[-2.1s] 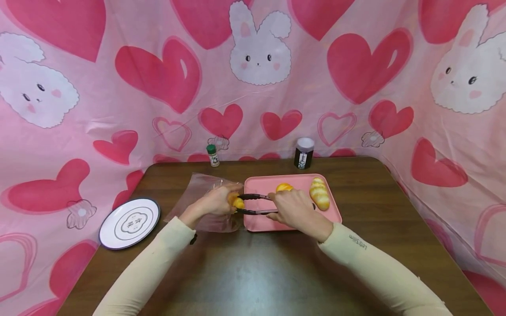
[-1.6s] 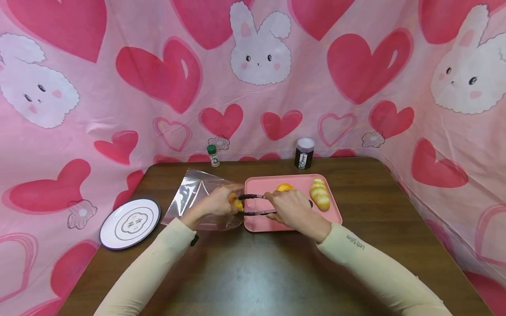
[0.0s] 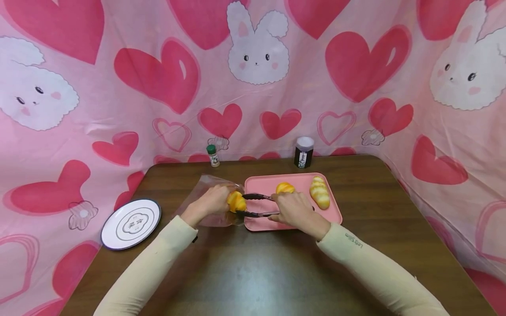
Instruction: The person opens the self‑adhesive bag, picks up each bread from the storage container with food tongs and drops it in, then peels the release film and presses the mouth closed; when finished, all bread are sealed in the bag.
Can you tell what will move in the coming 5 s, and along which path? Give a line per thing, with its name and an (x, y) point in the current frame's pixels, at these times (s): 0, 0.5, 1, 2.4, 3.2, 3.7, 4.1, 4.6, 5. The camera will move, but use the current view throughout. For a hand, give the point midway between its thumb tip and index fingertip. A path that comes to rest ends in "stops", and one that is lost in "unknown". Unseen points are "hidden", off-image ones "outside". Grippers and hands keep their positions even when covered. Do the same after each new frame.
clear plastic bag: (212, 200) (213, 199) (220, 203) (216, 198) (222, 203) (220, 199) stops
black-tipped metal tongs: (267, 206) (267, 204) (263, 202) (255, 200) (258, 202) (257, 200) (256, 200) (260, 198) (266, 197)
golden croissant bread: (236, 202) (235, 200) (235, 200) (220, 190) (221, 191) (221, 191) stops
left hand: (232, 201) (232, 201) (239, 197) (248, 199) (243, 197) (247, 199) (248, 198) (241, 194) (236, 192)
right hand: (271, 211) (271, 208) (268, 207) (261, 205) (265, 208) (262, 205) (260, 204) (263, 205) (269, 205)

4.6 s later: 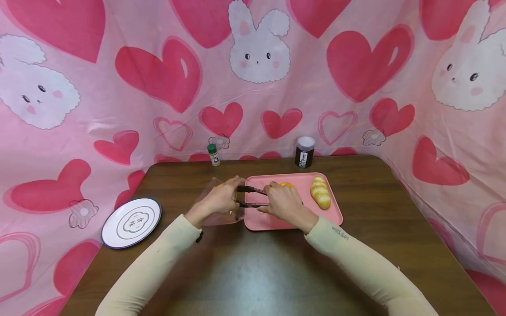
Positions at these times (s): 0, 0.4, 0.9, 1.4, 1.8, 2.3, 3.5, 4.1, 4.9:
black-tipped metal tongs: (260, 197) (266, 196) (276, 197) (295, 196) (309, 195) (316, 200) (312, 200) (303, 206) (295, 209)
golden croissant bread: (286, 187) (286, 187) (286, 187) (286, 187) (286, 187) (286, 187) (277, 189) (261, 195) (251, 201)
left hand: (241, 194) (236, 191) (234, 191) stops
right hand: (263, 204) (270, 205) (280, 203) (299, 201) (315, 202) (324, 207) (318, 207) (311, 213) (303, 216)

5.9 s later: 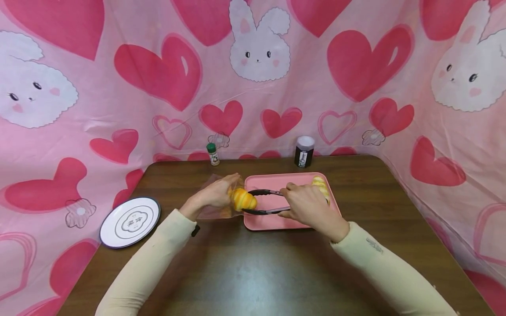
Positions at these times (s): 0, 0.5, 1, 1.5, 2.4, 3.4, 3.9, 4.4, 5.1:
black-tipped metal tongs: (275, 202) (267, 202) (265, 202) (262, 201) (264, 202) (256, 200) (258, 199) (267, 197) (298, 195)
golden croissant bread: (228, 189) (228, 189) (228, 189) (228, 189) (228, 189) (208, 192) (220, 191) (230, 190) (230, 190)
golden croissant bread: (244, 200) (239, 202) (237, 202) (235, 202) (224, 209) hidden hidden (218, 206) (218, 206)
left hand: (235, 190) (241, 191) (239, 190) (243, 191) (241, 190) (246, 191) (240, 188) (238, 186) (236, 186)
right hand: (283, 208) (273, 208) (270, 209) (265, 207) (266, 208) (257, 206) (260, 205) (271, 203) (305, 204)

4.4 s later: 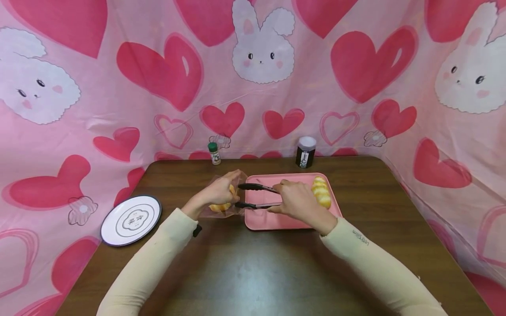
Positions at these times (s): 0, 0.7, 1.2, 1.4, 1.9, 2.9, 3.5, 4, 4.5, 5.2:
black-tipped metal tongs: (268, 197) (299, 196) (327, 199) (336, 200) (346, 206) (347, 206) (340, 202) (328, 207) (319, 210) (297, 202)
long pale striped bread: (322, 193) (322, 193) (322, 193) (322, 193) (322, 193) (316, 191) (305, 187) (283, 193) (270, 198) (256, 200)
right hand: (272, 203) (306, 204) (333, 207) (343, 211) (355, 221) (352, 215) (347, 209) (336, 212) (329, 214) (304, 208)

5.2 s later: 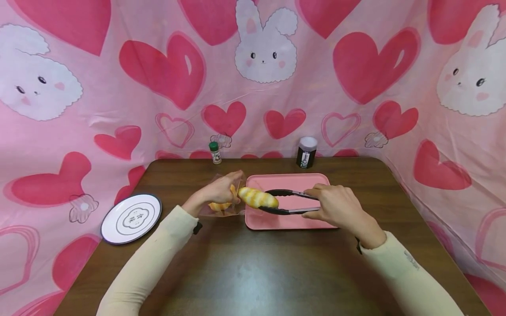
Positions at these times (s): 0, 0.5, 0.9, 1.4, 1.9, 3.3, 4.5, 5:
black-tipped metal tongs: (298, 202) (285, 201) (280, 203) (274, 202) (277, 204) (274, 202) stops
long pale striped bread: (258, 198) (249, 196) (245, 197) (243, 196) stops
right hand: (305, 207) (289, 207) (285, 208) (278, 209) stops

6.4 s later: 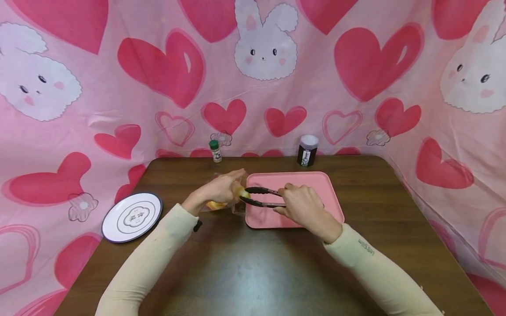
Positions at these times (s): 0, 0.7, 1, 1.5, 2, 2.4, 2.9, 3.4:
black-tipped metal tongs: (274, 198) (273, 198) (273, 199) (280, 198) (296, 193) (319, 180) (355, 177) (365, 186)
right hand: (280, 206) (277, 206) (279, 206) (283, 206) (299, 197) (324, 187) (358, 183) (370, 192)

